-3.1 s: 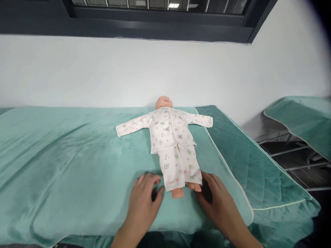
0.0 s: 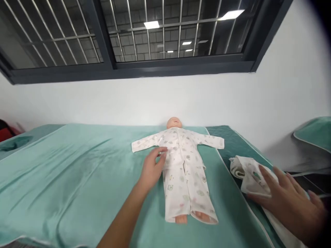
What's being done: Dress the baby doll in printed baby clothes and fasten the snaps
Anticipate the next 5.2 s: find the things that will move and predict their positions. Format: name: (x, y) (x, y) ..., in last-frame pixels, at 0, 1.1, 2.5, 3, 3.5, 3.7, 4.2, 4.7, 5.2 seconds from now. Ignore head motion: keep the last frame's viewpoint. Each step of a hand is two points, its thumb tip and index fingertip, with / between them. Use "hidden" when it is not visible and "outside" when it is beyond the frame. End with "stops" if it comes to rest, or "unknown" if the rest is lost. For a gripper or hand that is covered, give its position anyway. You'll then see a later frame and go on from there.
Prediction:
left hand: (165, 154)/(168, 151) (175, 134)/(179, 132) (177, 137)/(182, 133) (176, 141)/(185, 136) (178, 142)/(180, 143) (180, 145)/(182, 146) stops

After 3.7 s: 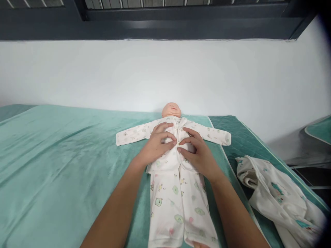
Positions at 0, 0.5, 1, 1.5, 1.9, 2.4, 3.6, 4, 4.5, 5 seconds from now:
left hand: (175, 142)/(177, 143) (176, 142)/(179, 141) (176, 143)/(180, 142) (175, 144)/(179, 142) (177, 144)/(179, 142) (177, 141)/(178, 142) (178, 144)/(179, 145) (180, 146)/(180, 142) stops
right hand: (180, 149)/(181, 145) (182, 146)/(179, 144) (183, 144)/(180, 143) (183, 144)/(179, 144) (182, 144)/(179, 144) (181, 144)/(179, 144) (182, 143)/(180, 144) (181, 143)/(180, 144) (181, 143)/(180, 145) (184, 141)/(183, 143)

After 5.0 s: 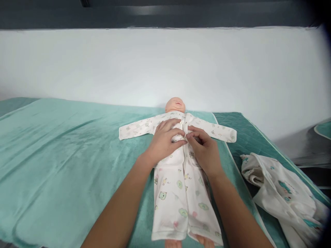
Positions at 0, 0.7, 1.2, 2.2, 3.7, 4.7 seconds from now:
baby doll: (179, 152) (179, 152) (179, 152) (179, 152) (186, 148) (180, 144)
pastel animal-print baby shirt: (180, 147) (158, 143) (157, 143) (147, 153) (151, 142) (151, 147)
left hand: (185, 141)/(185, 138) (164, 123)/(159, 125) (161, 124)/(159, 130) (153, 125)/(158, 118) (135, 130)/(141, 119) (159, 121)/(164, 113)
right hand: (189, 136)/(187, 138) (198, 132)/(199, 128) (198, 133)/(198, 130) (195, 120)/(192, 118) (162, 116)/(160, 114) (203, 122)/(200, 120)

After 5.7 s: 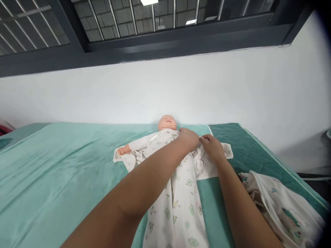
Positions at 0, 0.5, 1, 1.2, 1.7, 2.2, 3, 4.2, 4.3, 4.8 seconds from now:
baby doll: (176, 169) (170, 169) (166, 168) (164, 148) (161, 165) stops
pastel animal-print baby shirt: (205, 164) (202, 162) (201, 159) (206, 165) stops
pastel animal-print baby pants: (177, 203) (177, 203) (177, 203) (177, 203) (166, 194) (165, 208) (168, 221) (169, 202) (169, 201) (172, 208)
left hand: (192, 145)/(193, 141) (190, 136)/(191, 132) (185, 136)/(187, 129) (194, 144)/(194, 138) (157, 146)/(157, 135) (158, 154)/(163, 146) (151, 187)/(157, 172) (146, 167)/(151, 160) (146, 177)/(151, 173) (159, 194)/(153, 171)
right hand: (202, 138)/(201, 139) (207, 138)/(204, 140) (215, 138)/(213, 134) (218, 139)/(217, 129) (168, 149)/(171, 132) (171, 151)/(166, 141) (174, 171)/(172, 154) (179, 168)/(182, 152) (180, 168)/(184, 153) (190, 191)/(185, 176)

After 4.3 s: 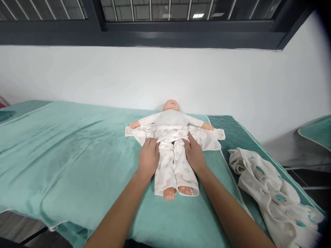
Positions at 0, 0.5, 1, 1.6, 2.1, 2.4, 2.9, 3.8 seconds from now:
pastel animal-print baby pants: (175, 162) (177, 166) (175, 169) (176, 167) (177, 171) (177, 173) (180, 173) outside
left hand: (157, 143)/(160, 143) (168, 155)/(163, 140) (166, 156)/(162, 161) (167, 177)/(163, 148) (168, 164)/(164, 155) (165, 164)/(163, 166) (179, 206)/(173, 171) unknown
right hand: (184, 139)/(187, 130) (193, 153)/(187, 146) (187, 157)/(185, 150) (180, 156)/(181, 141) (188, 162)/(188, 165) (190, 170)/(191, 166) (187, 197)/(190, 172) unknown

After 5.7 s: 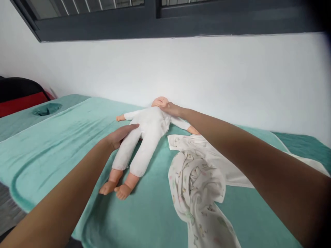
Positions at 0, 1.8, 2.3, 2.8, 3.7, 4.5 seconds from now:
pastel animal-print baby shirt: (217, 157) outside hidden hidden hidden hidden
pastel animal-print baby pants: (199, 193) outside hidden hidden hidden hidden
white teal-print baby shirt: (310, 164) (310, 164) (310, 164) outside hidden (263, 102)

